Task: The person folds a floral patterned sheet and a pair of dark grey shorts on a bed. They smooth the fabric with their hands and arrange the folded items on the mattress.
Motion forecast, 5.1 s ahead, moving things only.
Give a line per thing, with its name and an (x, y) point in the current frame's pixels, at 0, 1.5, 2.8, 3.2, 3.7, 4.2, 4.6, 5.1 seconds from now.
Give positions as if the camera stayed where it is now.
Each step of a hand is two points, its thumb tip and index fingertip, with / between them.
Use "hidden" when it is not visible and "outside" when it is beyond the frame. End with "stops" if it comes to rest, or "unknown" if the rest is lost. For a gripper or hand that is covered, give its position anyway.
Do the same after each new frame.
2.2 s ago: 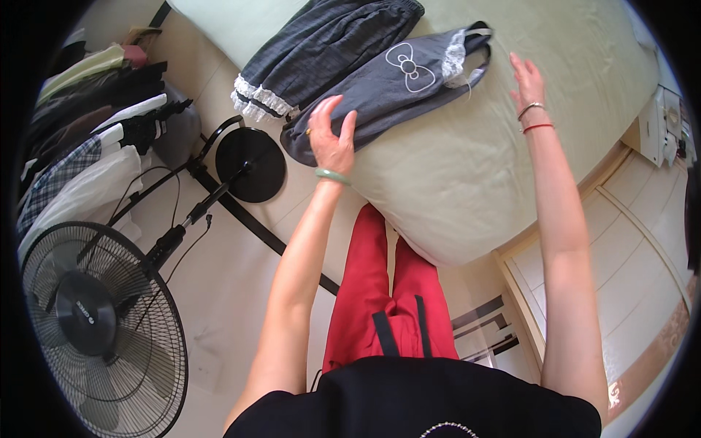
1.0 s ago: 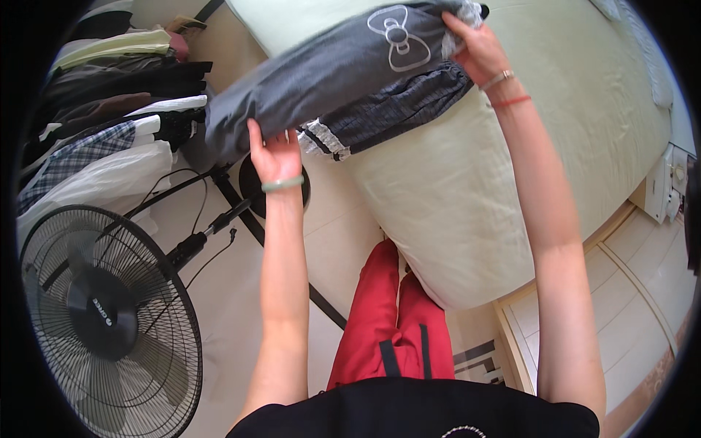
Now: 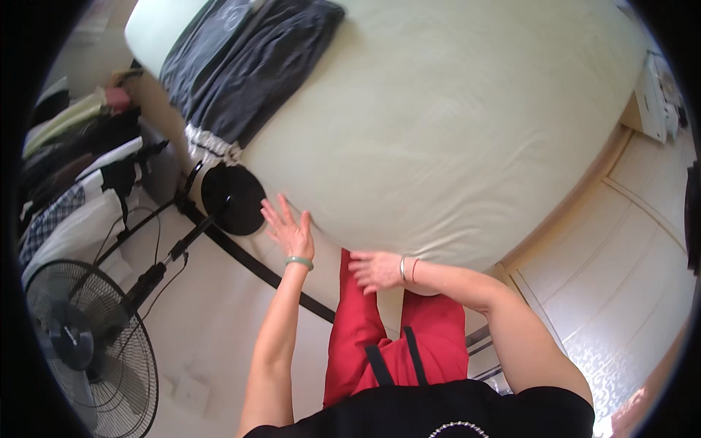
left hand: (310, 207)/(285, 189) (356, 237)/(330, 248) (501, 61)/(496, 32) (551, 151)/(550, 120) (507, 36)/(498, 10) (589, 149)/(586, 130) (521, 36)/(512, 13) (574, 195)/(573, 168)
right hand: (368, 287)/(358, 273) (504, 268)/(494, 257) (520, 42)/(509, 16) (565, 124)/(552, 104) (532, 15)/outside outside (560, 79)/(553, 71) (520, 139)/(498, 128)

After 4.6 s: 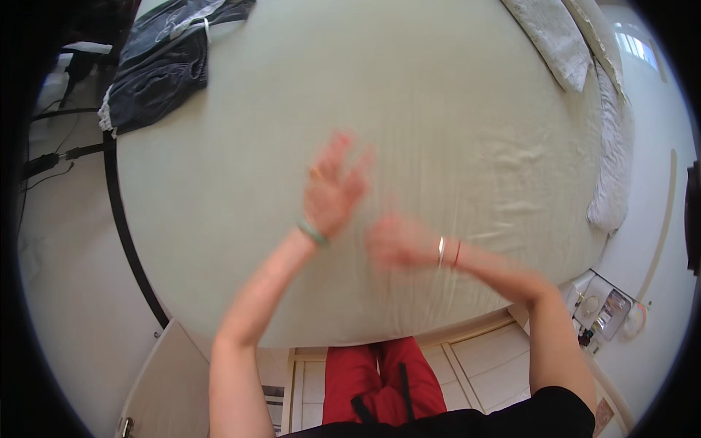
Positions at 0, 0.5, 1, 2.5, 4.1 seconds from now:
left hand: (365, 190)/(372, 162) (344, 350)/(360, 330) (301, 111)/(289, 82) (315, 349)/(328, 334) (461, 339)/(470, 326)
right hand: (385, 255)/(387, 242) (302, 274)/(281, 253) (340, 101)/(342, 69) (342, 328)/(329, 317) (496, 324)/(487, 316)

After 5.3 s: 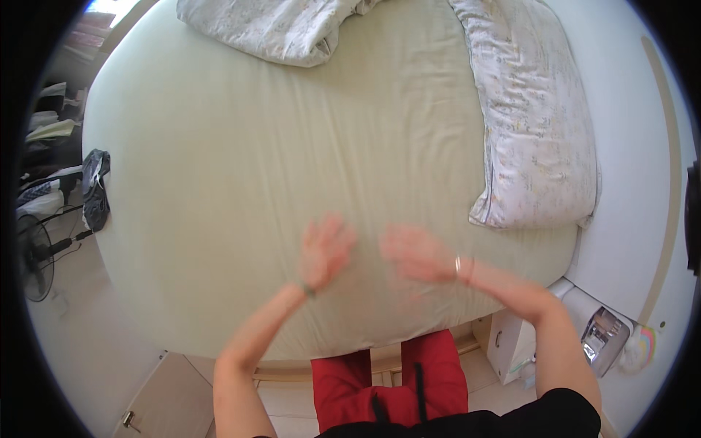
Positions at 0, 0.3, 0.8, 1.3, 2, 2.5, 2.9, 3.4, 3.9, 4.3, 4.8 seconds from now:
folded floral sheet: (268, 26) (268, 26) (268, 26) (271, 15) (278, 2) stops
floral pillow: (533, 115) (533, 115) (533, 115) (533, 115) (533, 115) (533, 115) (528, 125) (524, 154) (514, 157) (522, 146) (516, 147)
left hand: (349, 264)/(356, 241) (360, 118)/(356, 89) (368, 152)/(368, 140) (319, 101)/(315, 88) (398, 137)/(404, 108) (422, 352)/(431, 337) (467, 239)/(464, 232) (474, 190)/(471, 183) (437, 203)/(431, 197) (447, 60)/(432, 66) (403, 120)/(389, 104)
right hand: (401, 274)/(387, 257) (395, 73)/(402, 48) (391, 89)/(392, 85) (330, 15)/(335, 6) (436, 96)/(457, 78) (487, 251)/(502, 240) (561, 201)/(545, 186) (534, 239)/(523, 230) (521, 245)/(511, 239) (532, 244)/(521, 230) (496, 238)/(489, 230)

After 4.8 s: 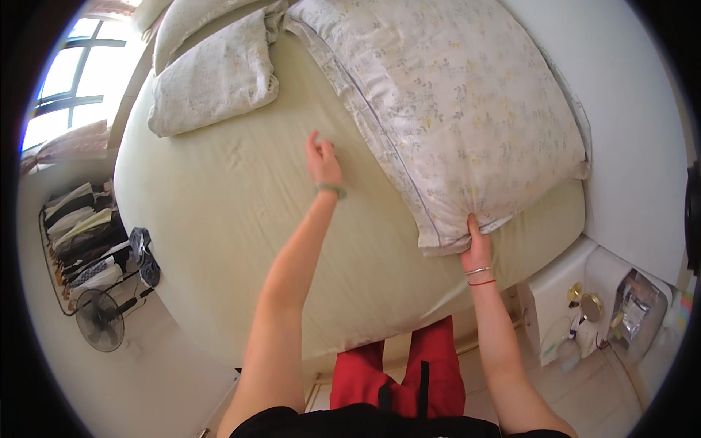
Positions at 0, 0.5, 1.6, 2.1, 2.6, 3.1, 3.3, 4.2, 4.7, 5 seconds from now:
floral pillow: (449, 115) (482, 157) (482, 157) (482, 157) (482, 157) (453, 81) (440, 76) (413, 126) stops
left hand: (330, 138)/(317, 128) (446, 265)/(452, 241) (496, 305)/(511, 290) (475, 288)/(490, 276) (433, 335)/(446, 328) (408, 329)/(421, 318) (397, 329)/(407, 318) (395, 362)/(407, 354) (360, 306)/(363, 288) (378, 360)/(385, 351)
right hand: (472, 217)/(470, 209) (435, 239)/(439, 218) (561, 204)/(576, 191) (550, 214)/(564, 201) (537, 235)/(550, 222) (441, 171)/(442, 149) (440, 167)/(444, 160) (426, 300)/(427, 277) (332, 265)/(312, 249) (372, 336)/(367, 330)

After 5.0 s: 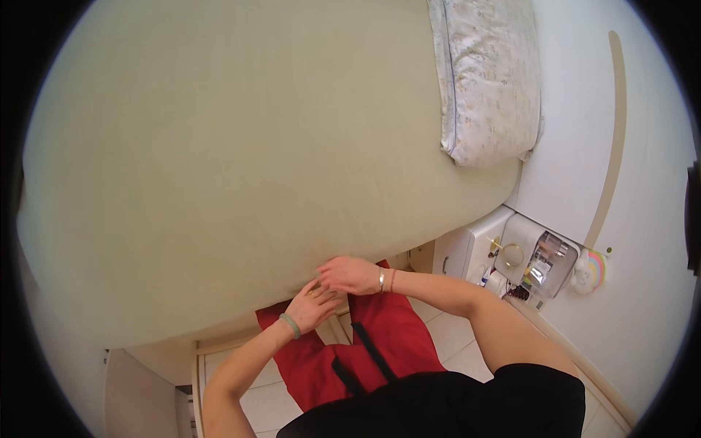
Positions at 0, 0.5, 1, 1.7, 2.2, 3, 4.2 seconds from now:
floral pillow: (490, 77) (498, 110) (484, 116) (465, 54) stops
left hand: (333, 307)/(340, 294) (443, 139)/(425, 128) (450, 165)/(442, 156) (399, 176)/(395, 171) (328, 298)/(340, 280) (157, 281)/(137, 271) (110, 269)/(93, 263)
right hand: (335, 274)/(324, 268) (470, 173)/(456, 169) (486, 157)/(475, 151) (442, 161)/(447, 146) (302, 258)/(276, 246) (179, 293)/(154, 277) (135, 280)/(114, 273)

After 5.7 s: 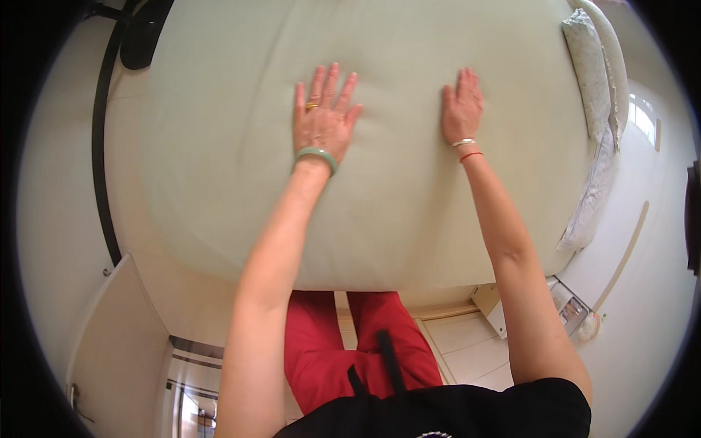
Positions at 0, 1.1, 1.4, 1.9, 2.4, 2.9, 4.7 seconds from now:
left hand: (356, 106)/(352, 75) (288, 78)/(286, 44) (223, 81)/(210, 54) (176, 213)/(180, 208) (160, 175)/(154, 161) (168, 175)/(168, 164) (145, 124)/(158, 116)
right hand: (441, 87)/(459, 69) (375, 34)/(402, 20) (260, 12)/outside (140, 223)/(147, 212) (237, 114)/(250, 77) (151, 246)/(152, 234) (148, 162)/(160, 169)

